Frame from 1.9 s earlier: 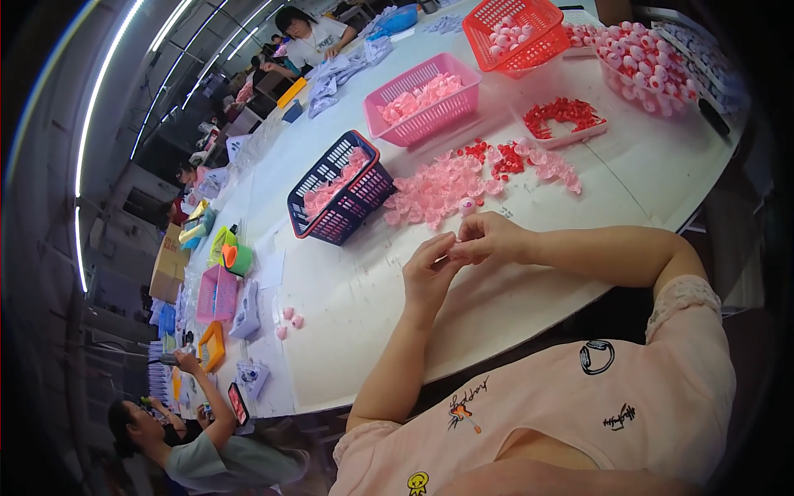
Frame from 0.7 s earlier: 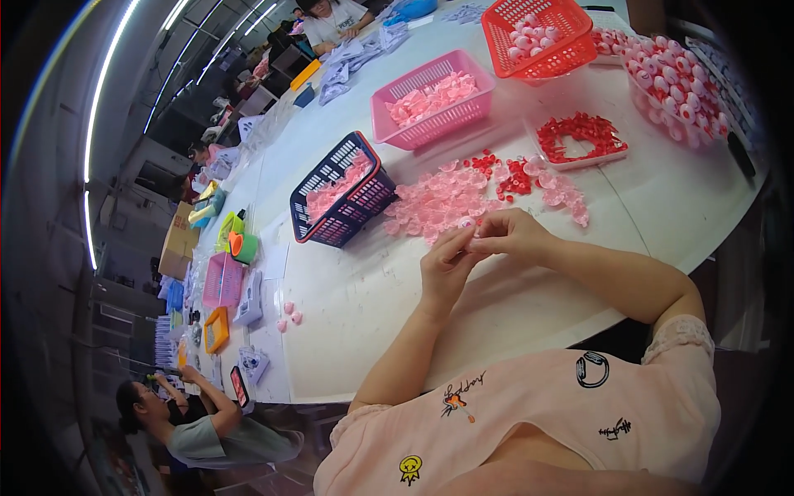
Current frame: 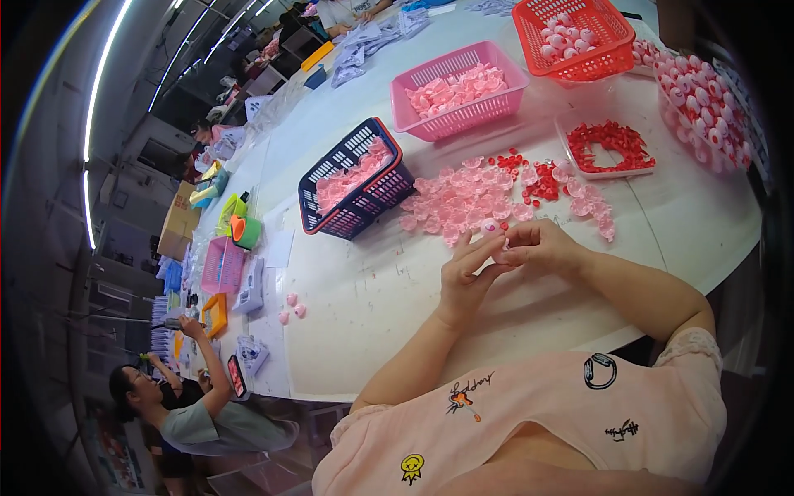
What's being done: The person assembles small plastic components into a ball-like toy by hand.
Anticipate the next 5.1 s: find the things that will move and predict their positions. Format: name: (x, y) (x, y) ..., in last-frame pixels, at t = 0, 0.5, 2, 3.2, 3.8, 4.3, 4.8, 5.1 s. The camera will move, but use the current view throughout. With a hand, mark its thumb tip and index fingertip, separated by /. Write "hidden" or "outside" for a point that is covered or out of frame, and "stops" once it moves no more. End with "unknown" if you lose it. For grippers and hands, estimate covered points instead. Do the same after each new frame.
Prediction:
pink half-ball shell with translucent insert: (502, 248) (500, 248) (493, 249) (504, 260) (479, 249) stops
pink half-ball shell with magenta mark: hidden hidden hidden hidden (556, 177) (541, 184) (522, 242) (523, 243)
left hand: (505, 267)/(504, 237) (502, 260)/(502, 229) (494, 262)/(488, 232) (505, 268)/(501, 241) (482, 258)/(474, 233) (482, 256)/(478, 232) (474, 249)/(472, 229) (477, 248)/(476, 225)
right hand: (506, 254)/(499, 251) (506, 253)/(502, 248) (504, 248)/(502, 252) (506, 262)/(512, 261) (558, 177)/(556, 171) (541, 176)/(539, 172) (524, 227)/(524, 229) (530, 249)/(528, 236)

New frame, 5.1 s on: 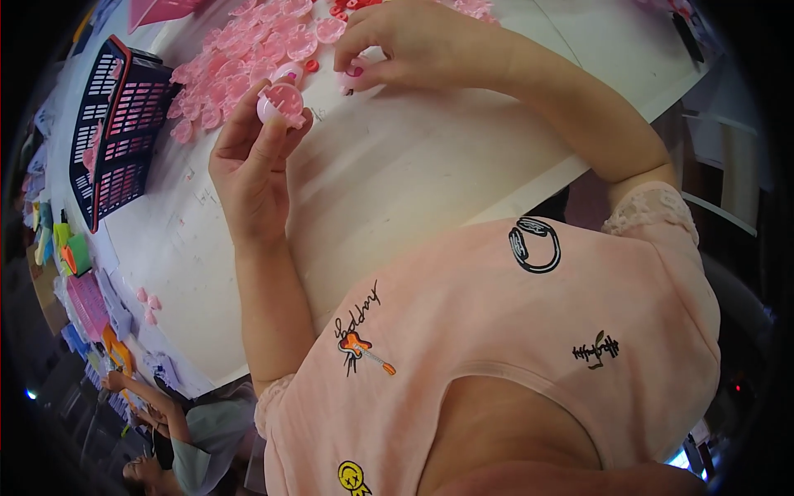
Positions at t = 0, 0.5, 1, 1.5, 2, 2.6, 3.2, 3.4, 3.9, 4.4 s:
pink half-ball shell with translucent insert: (280, 105) (279, 105) (284, 103) (289, 104) (291, 108) (294, 112) (294, 110) (297, 110) (299, 108) (301, 118)
pink half-ball shell with magenta mark: (352, 77) (358, 79) (357, 80) (346, 64) (304, 95) (308, 101) (311, 93) (310, 97) (307, 98) (306, 111)
left hand: (275, 117)/(266, 83) (272, 113)/(265, 80) (280, 117)/(270, 82) (287, 113)/(277, 78) (291, 123)/(272, 79) (298, 127)/(283, 81) (298, 122)/(282, 80) (298, 124)/(284, 81) (300, 118)/(283, 79) (289, 122)/(298, 87)
right hand: (366, 83)/(358, 65) (376, 88)/(362, 62) (368, 100)/(365, 70) (354, 68)/(353, 48) (331, 93)/(304, 67) (331, 109)/(300, 80) (335, 95)/(307, 69) (335, 97)/(302, 73) (333, 103)/(307, 77) (331, 125)/(313, 93)

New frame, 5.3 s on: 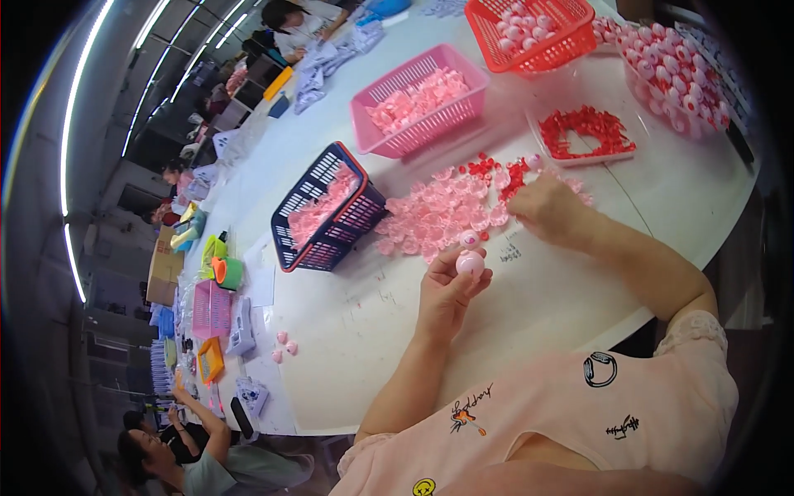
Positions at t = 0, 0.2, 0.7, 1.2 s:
left hand: (471, 271)/(465, 249) (468, 268)/(464, 245) (465, 265)/(460, 241) (456, 262)/(457, 242)
right hand: (522, 215)/(524, 215) (519, 243)/(518, 246) (511, 252)/(513, 243) (507, 258)/(509, 246)

